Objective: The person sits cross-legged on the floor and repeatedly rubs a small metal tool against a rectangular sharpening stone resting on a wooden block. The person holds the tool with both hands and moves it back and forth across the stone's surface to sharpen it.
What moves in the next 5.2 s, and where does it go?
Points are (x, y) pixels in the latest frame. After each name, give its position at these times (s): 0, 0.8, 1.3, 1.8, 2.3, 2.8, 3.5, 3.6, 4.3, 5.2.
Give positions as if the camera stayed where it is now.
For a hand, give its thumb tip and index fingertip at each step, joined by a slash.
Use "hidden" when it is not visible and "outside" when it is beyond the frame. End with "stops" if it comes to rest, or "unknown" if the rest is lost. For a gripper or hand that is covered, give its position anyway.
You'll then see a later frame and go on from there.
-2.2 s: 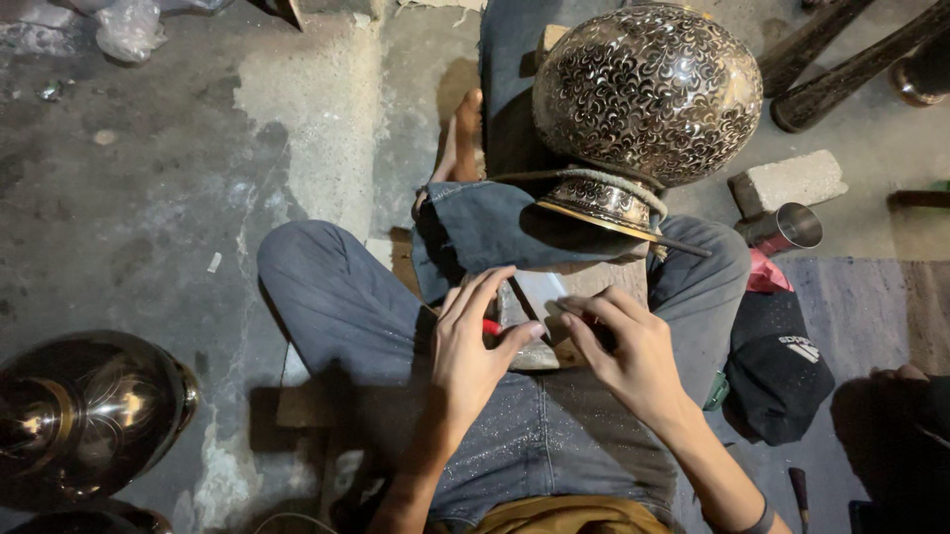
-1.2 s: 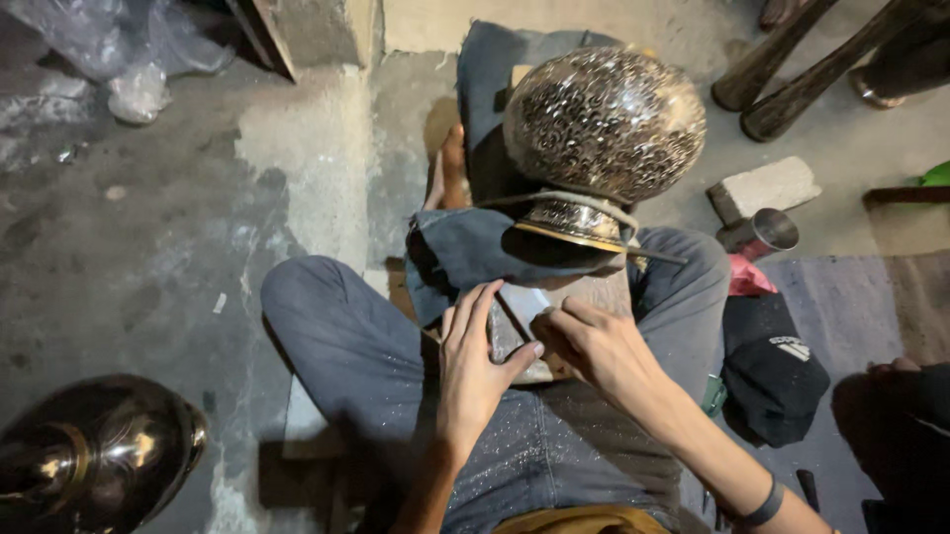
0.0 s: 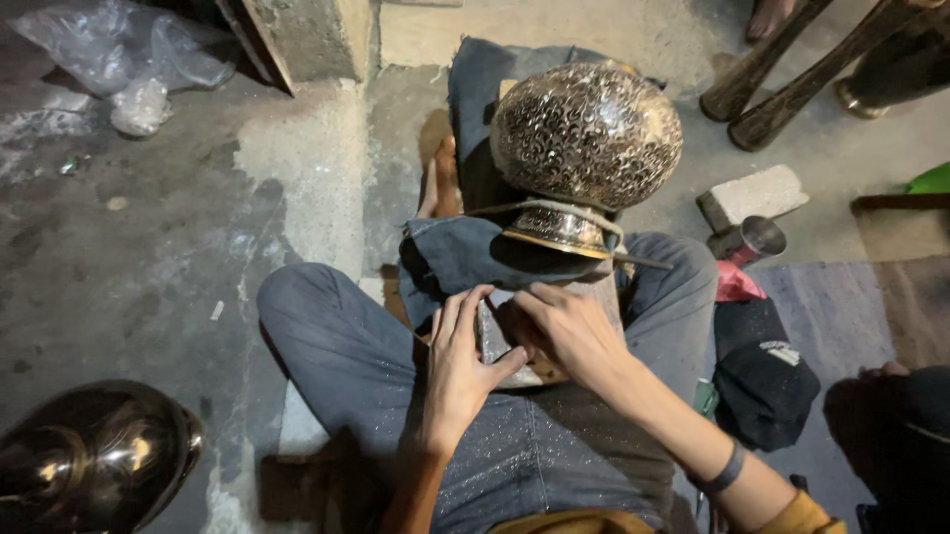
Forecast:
small metal engraving tool: hidden hidden (547, 338) (539, 331) (530, 324) (521, 316) (603, 379) (610, 379) (618, 375) (622, 382)
left hand: (524, 353)/(488, 286) (525, 349)/(492, 284) (527, 348)/(492, 284) (524, 348)/(491, 283) (523, 350)/(489, 284) (495, 342)/(478, 295) (596, 394)/(576, 362) (607, 396)/(585, 369) (613, 398)/(601, 369) (621, 412)/(602, 354)
right hand: (539, 344)/(538, 323) (540, 345)/(543, 321) (546, 344)/(541, 322) (542, 341)/(536, 315) (540, 340)/(537, 315) (519, 327)/(522, 307) (612, 380)/(617, 346) (607, 372)/(625, 343) (607, 386)/(643, 357) (605, 404)/(653, 359)

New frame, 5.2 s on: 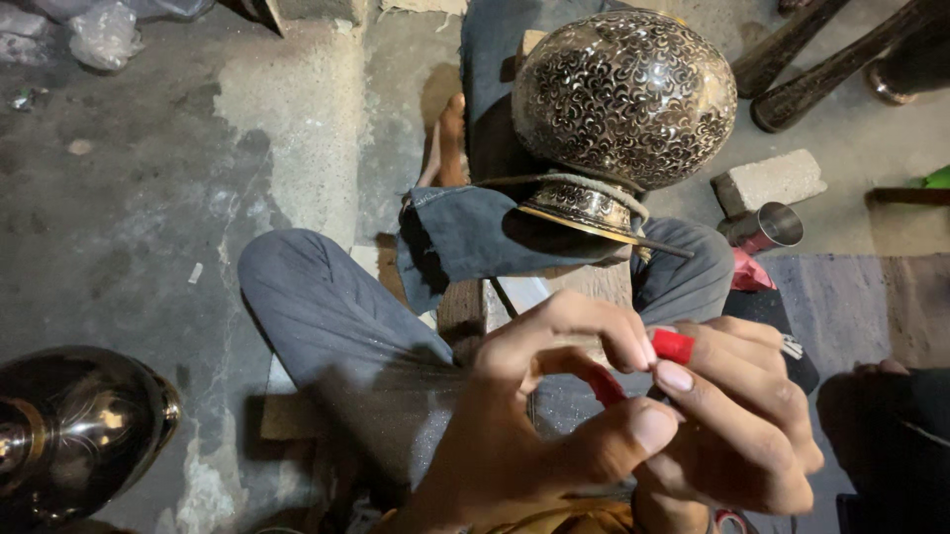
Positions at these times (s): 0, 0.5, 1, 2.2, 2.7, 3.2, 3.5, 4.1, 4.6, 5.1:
small metal engraving tool: (658, 386) (605, 327) (560, 311) (544, 313) hidden hidden hidden (551, 323) (583, 330) (621, 338)
gray rectangular sharpening stone: (525, 297) (525, 297) (525, 297) (527, 299) (524, 294) (528, 294) (524, 286) (532, 292) (522, 284) (504, 287)
left hand: (665, 426)/(638, 354) (529, 331)/(510, 288) (535, 340)/(511, 268) (536, 339)/(508, 259) (530, 340)/(504, 257) (529, 336)/(509, 256) (527, 330)/(510, 253) (533, 328)/(516, 252) (520, 325)/(513, 252) (485, 303)/(487, 253)
right hand: (631, 406)/(690, 361) (601, 334)/(611, 320) (563, 322)/(567, 303) (553, 333)/(552, 303) (543, 331)/(546, 304) (544, 339)/(547, 309) (541, 334)/(542, 300) (549, 343)/(552, 309) (534, 328)/(540, 303) (521, 308)/(525, 280)

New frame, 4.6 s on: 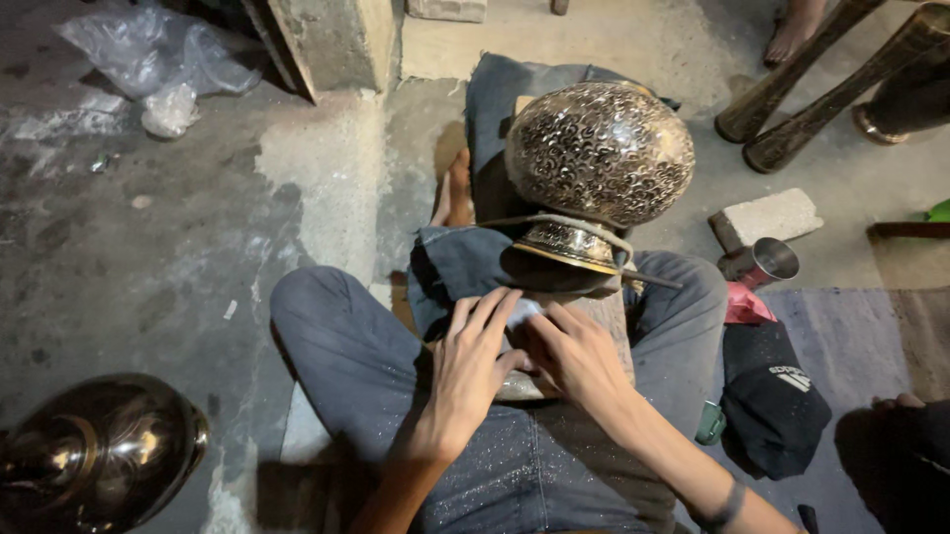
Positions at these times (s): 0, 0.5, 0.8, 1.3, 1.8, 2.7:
small metal engraving tool: (586, 363) (622, 371) (646, 375) (780, 358) (760, 318) (668, 323)
gray rectangular sharpening stone: (524, 319) (508, 322) (533, 351) (515, 345) (249, 235) (198, 301)
left hand: (524, 359)/(515, 289) (490, 337)/(491, 290) (507, 371)/(550, 324) (499, 344)/(516, 330) (279, 267)/(241, 210) (230, 281)/(191, 267)
right hand: (538, 363)/(544, 338) (525, 343)/(527, 316) (629, 371)/(636, 343) (756, 332)/(769, 315) (741, 300)/(752, 284) (684, 291)/(659, 288)

